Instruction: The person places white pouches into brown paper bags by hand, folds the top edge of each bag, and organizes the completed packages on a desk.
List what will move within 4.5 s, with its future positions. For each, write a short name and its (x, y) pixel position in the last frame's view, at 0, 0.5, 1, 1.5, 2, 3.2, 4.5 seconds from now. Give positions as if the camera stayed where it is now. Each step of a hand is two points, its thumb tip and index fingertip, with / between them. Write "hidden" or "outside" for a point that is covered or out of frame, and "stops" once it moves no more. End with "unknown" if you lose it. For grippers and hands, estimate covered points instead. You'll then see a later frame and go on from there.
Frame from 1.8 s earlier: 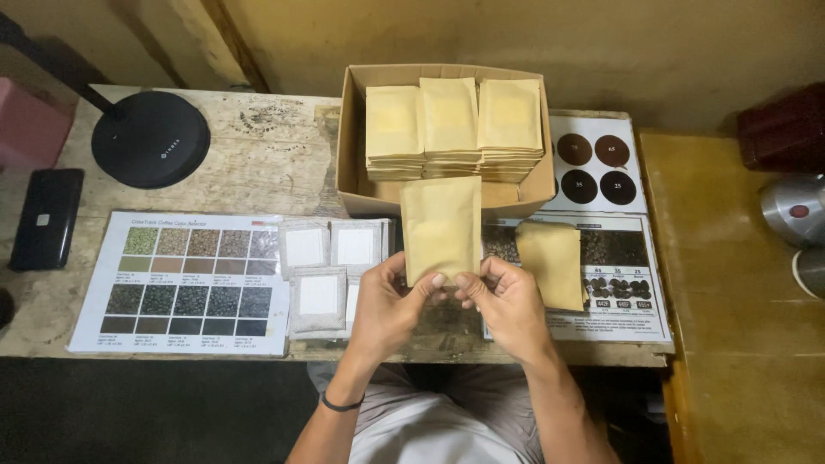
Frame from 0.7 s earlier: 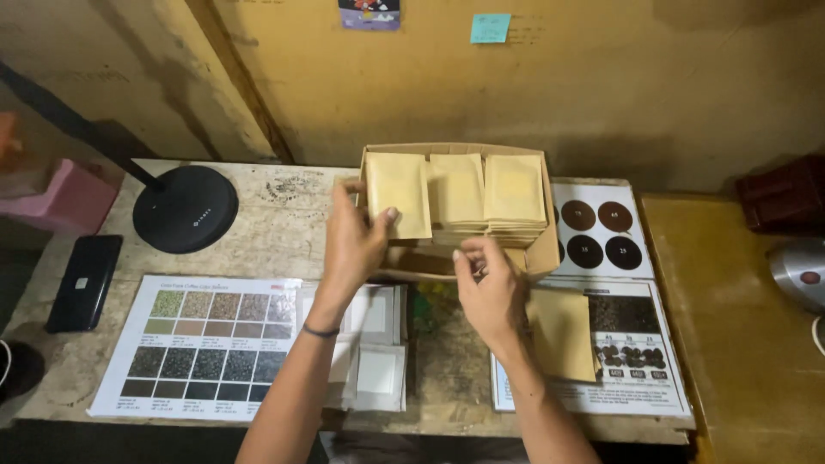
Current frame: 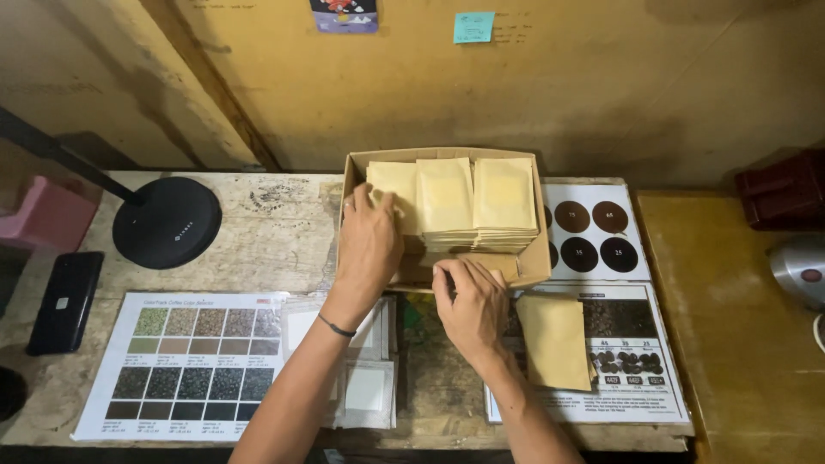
stack of white pouches: (357, 360) (357, 360) (357, 360) (327, 369) (339, 363) (426, 361) (437, 356)
white pouch: (369, 326) (369, 326) (369, 326) (360, 326) (370, 324) (452, 325) (458, 323)
left hand: (390, 219)/(389, 206) (396, 235)/(395, 211) (275, 313)/(250, 287) (286, 358)/(276, 322) (294, 358)/(285, 322) (384, 355)/(373, 317) (439, 378)/(437, 334)
right hand: (437, 269)/(437, 270) (437, 271)/(439, 279) (443, 316)/(438, 311) (361, 360)/(397, 320) (370, 351)/(395, 318) (460, 349)/(476, 320) (456, 364)/(463, 319)

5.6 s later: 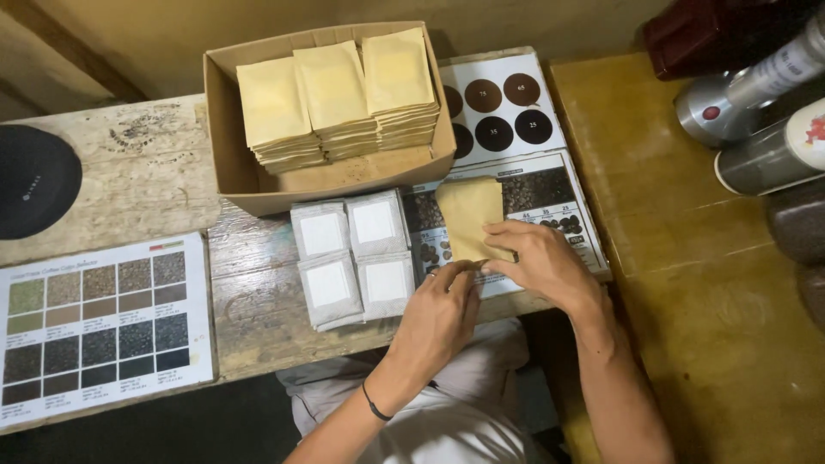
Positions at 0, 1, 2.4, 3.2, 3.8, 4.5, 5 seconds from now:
brown paper bag: (473, 220) (352, 208) (282, 116) (285, 113) (290, 119) (292, 120) (292, 126)
left hand: (475, 288)/(478, 279) (276, 206)/(286, 212) (325, 150)/(319, 141) (328, 151)/(319, 142) (326, 151)/(324, 145) (321, 151)/(318, 149) (320, 153)/(315, 153)
right hand: (490, 263)/(483, 241) (403, 198)/(407, 214) (328, 147)/(315, 136) (330, 145)/(318, 132) (335, 146)/(319, 133) (328, 146)/(313, 138) (327, 159)/(314, 140)

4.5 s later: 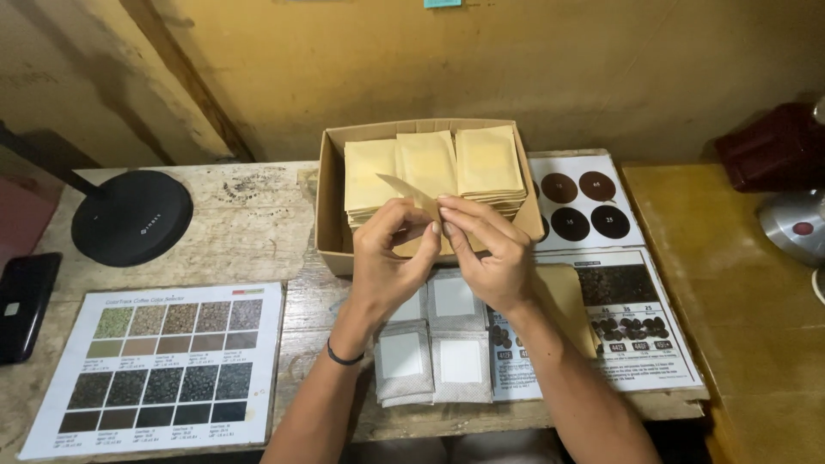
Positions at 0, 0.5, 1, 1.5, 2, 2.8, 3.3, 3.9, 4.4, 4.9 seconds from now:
brown paper bag: (411, 195) (411, 199) (422, 201) (430, 201) (435, 214) (430, 222) (433, 210) (421, 201) (391, 225) (396, 225)
left hand: (434, 225)/(431, 222) (433, 226)/(428, 226) (439, 228)/(435, 223) (390, 201)/(390, 202) (390, 214)/(395, 218) (375, 200)/(378, 205) (386, 222)/(382, 223) (364, 193)/(370, 189) (380, 197)/(385, 187) (386, 199)/(387, 181)
right hand: (445, 221)/(435, 213) (442, 232)/(436, 214) (471, 224)/(480, 210) (487, 206)/(469, 205) (475, 212)/(474, 214) (472, 217)/(471, 226) (480, 205)/(477, 209) (466, 220)/(463, 214) (391, 286)/(390, 265) (495, 282)/(493, 270)

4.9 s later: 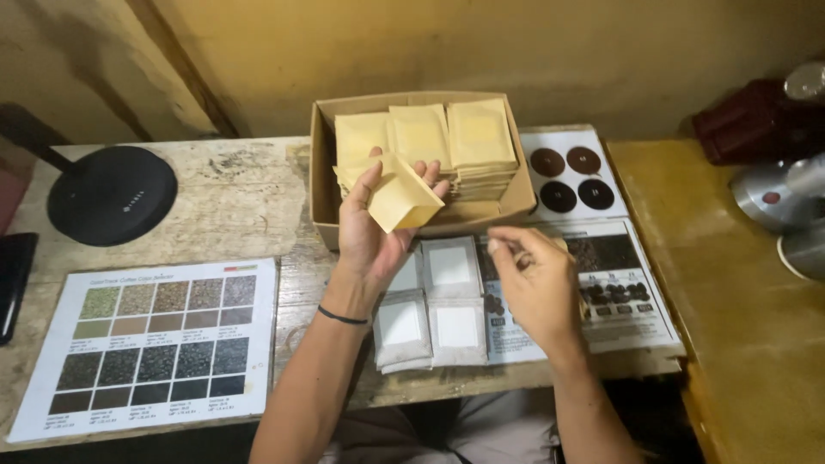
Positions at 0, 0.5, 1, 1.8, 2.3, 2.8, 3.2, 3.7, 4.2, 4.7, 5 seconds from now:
brown paper bag: (392, 193) (392, 191) (386, 188) (343, 171) (359, 173) (368, 174) (376, 178) (375, 177) (406, 152) (371, 187) (367, 183)
white pouch: (450, 266) (447, 264) (445, 264) (428, 212) (426, 223) (428, 231) (428, 235) (423, 235) (446, 217) (418, 229) (409, 225)
left hand: (382, 165)/(381, 150) (377, 163)/(376, 142) (372, 161)/(372, 141) (320, 149)/(308, 129) (345, 152)/(328, 120) (349, 147)/(386, 126) (363, 153)/(376, 120) (347, 144)/(398, 125) (396, 165)/(359, 117) (364, 169)/(398, 157) (351, 156)/(349, 136)
right hand: (492, 245)/(489, 234) (439, 275)/(477, 254) (453, 260)/(468, 257) (431, 194)/(426, 192) (427, 202)/(420, 206) (426, 203)/(419, 214) (429, 209)/(422, 219) (422, 228)/(425, 215) (427, 207)/(437, 195) (422, 217)/(405, 207) (429, 219)/(414, 222)

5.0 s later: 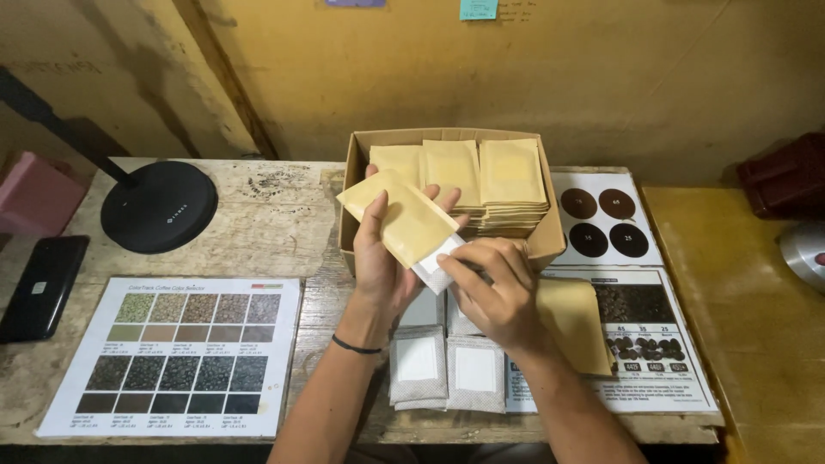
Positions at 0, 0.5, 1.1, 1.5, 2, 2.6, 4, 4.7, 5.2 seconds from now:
brown paper bag: (398, 217) (405, 221) (401, 221) (402, 220) (404, 220) (412, 222) (466, 193) (462, 202) (449, 202)
left hand: (386, 192)/(385, 170) (386, 197)/(389, 173) (379, 194)/(393, 171) (387, 195)/(397, 172) (389, 196)/(393, 168) (397, 199)/(406, 173) (475, 235)/(457, 236) (445, 222)/(441, 223) (429, 219)/(402, 204)
right hand: (457, 259)/(442, 262) (456, 252)/(442, 255) (437, 264)/(418, 258) (441, 263)/(422, 256) (442, 260)/(427, 255) (452, 253)/(440, 258) (486, 228)/(492, 249) (488, 227)/(489, 235) (486, 228)/(496, 228)

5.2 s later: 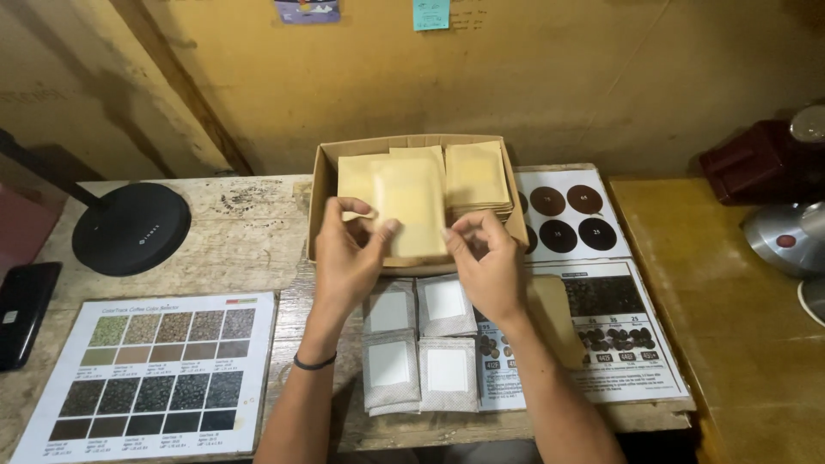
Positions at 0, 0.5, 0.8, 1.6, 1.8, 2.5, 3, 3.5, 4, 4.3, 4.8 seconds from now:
brown paper bag: (409, 206) (409, 166) (470, 166) (485, 172) stops
brown paper bag: (553, 320) (553, 320) (553, 320) (553, 320) (553, 320) (537, 321) (530, 315) (538, 313) (430, 210) (409, 214) (446, 218)
left hand: (391, 225)/(364, 211) (399, 178)/(389, 176) (462, 175)/(454, 172) (479, 191)/(482, 178) (461, 183)/(469, 166) (425, 273)/(426, 262) (425, 271)/(433, 260) (425, 269)/(426, 260) (413, 216)/(412, 231) (397, 213)/(398, 229) (429, 237)/(422, 224)
right hand: (446, 230)/(456, 229) (442, 240)/(447, 241) (458, 227)/(462, 233) (484, 213)/(488, 220) (484, 211)/(489, 226) (542, 306)/(545, 290) (532, 331)/(573, 290) (567, 301)/(568, 304) (447, 213)/(470, 182) (419, 247)/(415, 235) (426, 238)/(421, 233)

